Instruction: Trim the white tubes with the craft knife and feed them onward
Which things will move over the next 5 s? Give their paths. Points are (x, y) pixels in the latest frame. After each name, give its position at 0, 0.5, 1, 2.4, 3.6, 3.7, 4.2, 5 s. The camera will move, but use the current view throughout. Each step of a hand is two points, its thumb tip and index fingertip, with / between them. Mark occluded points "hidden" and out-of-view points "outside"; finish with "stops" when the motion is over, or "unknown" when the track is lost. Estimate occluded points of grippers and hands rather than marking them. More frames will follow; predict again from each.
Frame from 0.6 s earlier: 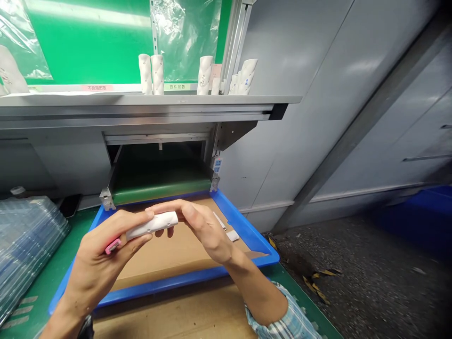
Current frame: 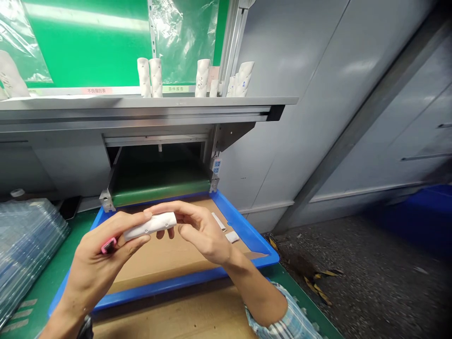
right hand: (173, 232)/(150, 214) (169, 226)/(149, 213) (169, 227)/(150, 213) (174, 205)/(149, 216) (168, 220)/(151, 215) (171, 208)/(151, 215) (171, 224)/(150, 214) (177, 223)/(149, 216)

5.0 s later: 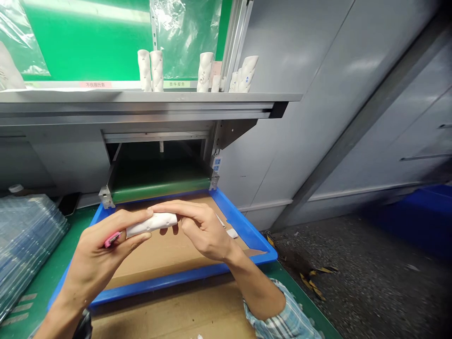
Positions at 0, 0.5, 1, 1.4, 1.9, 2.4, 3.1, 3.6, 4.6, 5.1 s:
pink craft knife: (114, 238) (114, 239) (116, 239) (115, 237) (119, 206) (125, 213) (101, 245) (102, 245) (125, 238) (116, 234)
white patterned tube: (152, 224) (151, 224) (152, 223) (152, 222) (159, 206) (155, 211) (152, 216) (153, 219) (154, 217) (150, 217)
left hand: (148, 232)/(151, 213) (148, 232)/(151, 213) (148, 231)/(153, 214) (147, 231)/(149, 212) (120, 211)/(130, 207) (125, 216)/(133, 208) (146, 226)/(142, 210) (147, 230)/(143, 211) (148, 226)/(149, 209) (143, 220)/(142, 210)
right hand: (178, 220)/(149, 212) (174, 224)/(149, 214) (175, 220)/(150, 213) (175, 220)/(151, 211) (167, 209)/(163, 196) (163, 216)/(155, 197) (161, 220)/(150, 202) (161, 223)/(149, 202) (160, 221)/(152, 201) (153, 228)/(150, 197)

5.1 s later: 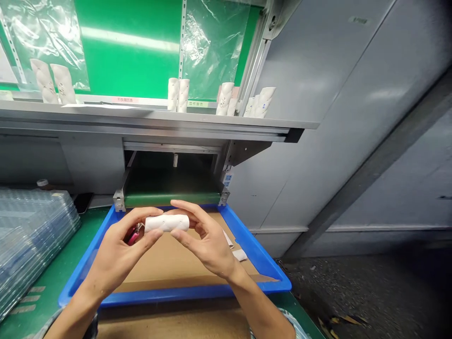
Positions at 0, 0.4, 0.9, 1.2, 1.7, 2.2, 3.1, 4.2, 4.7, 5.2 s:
pink craft knife: (135, 235) (135, 236) (136, 235) (137, 236) (145, 244) (147, 237) (123, 250) (123, 247) (127, 248) (128, 250)
white patterned tube: (167, 223) (169, 223) (170, 221) (171, 222) (165, 230) (169, 233) (167, 236) (166, 231) (169, 234) (170, 235)
left hand: (161, 225)/(159, 216) (161, 229)/(160, 213) (161, 228)/(161, 213) (162, 229)/(162, 215) (169, 235)/(163, 221) (168, 237)/(150, 242) (167, 240)/(154, 246) (165, 238)/(150, 245) (169, 242)/(149, 250) (171, 242)/(152, 250)
right hand: (170, 235)/(169, 205) (173, 230)/(171, 214) (174, 231)/(174, 205) (173, 232)/(173, 206) (161, 239)/(162, 221) (167, 240)/(158, 227) (167, 243)/(154, 225) (166, 238)/(159, 219) (168, 232)/(171, 227) (169, 231)/(173, 229)

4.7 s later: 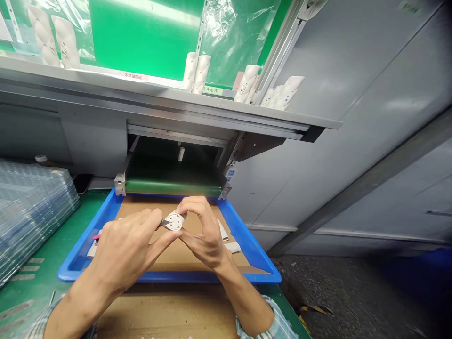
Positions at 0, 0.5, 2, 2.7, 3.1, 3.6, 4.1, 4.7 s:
pink craft knife: (130, 231) (131, 233) (157, 214) (97, 232) (94, 236) (85, 237) (91, 249) (143, 219)
white patterned tube: (174, 221) (175, 222) (175, 214) (175, 214) (173, 214) (171, 213) (171, 213) (169, 220)
left hand: (175, 229)/(152, 235) (176, 229)/(154, 235) (160, 217)/(166, 211) (161, 220)/(172, 204) (159, 219)/(172, 205) (159, 219)/(164, 204) (164, 223)/(169, 205) (169, 214)/(167, 209)
right hand: (172, 219)/(177, 214) (174, 218)/(180, 216) (170, 217)/(171, 203) (175, 215)/(174, 202) (175, 214)/(172, 204) (173, 212)/(171, 204) (176, 210)/(173, 208) (168, 221)/(167, 209)

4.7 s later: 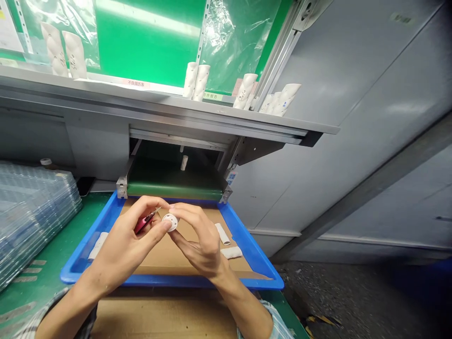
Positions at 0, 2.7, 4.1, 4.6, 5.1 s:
pink craft knife: (145, 221) (138, 207) (143, 225) (139, 223) (139, 224)
white patterned tube: (184, 163) (184, 163) (185, 214) (180, 213) (179, 214)
left hand: (170, 217)/(168, 212) (134, 212)/(144, 199) (167, 219)/(166, 212) (165, 219)/(166, 208) (165, 220)/(167, 207)
right hand: (169, 224)/(168, 212) (253, 215)/(249, 205) (179, 228)/(178, 206) (180, 225)/(176, 205) (178, 226)/(177, 202)

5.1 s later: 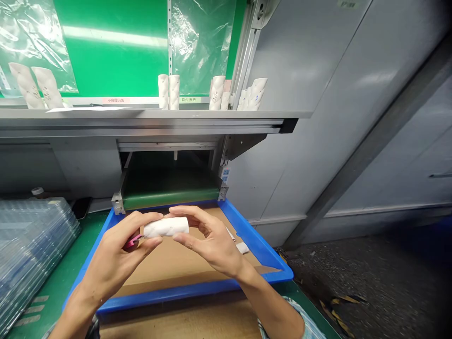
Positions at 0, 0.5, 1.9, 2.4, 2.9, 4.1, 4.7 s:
pink craft knife: (133, 242) (132, 242) (147, 236) (124, 250) (122, 252) (127, 254) (131, 254)
white patterned tube: (166, 227) (167, 229) (164, 236) (162, 245) (160, 246) (160, 239) (162, 239)
left hand: (159, 233)/(160, 219) (159, 233)/(162, 222) (163, 241)/(152, 242) (170, 250)/(151, 251) (169, 250)/(151, 257) (167, 246)/(152, 256) (169, 247)/(155, 261)
right hand: (171, 238)/(168, 213) (172, 240)/(168, 217) (174, 242)/(159, 225) (177, 249)/(160, 242) (177, 246)/(160, 239) (170, 242)/(164, 226) (174, 235)/(173, 228)

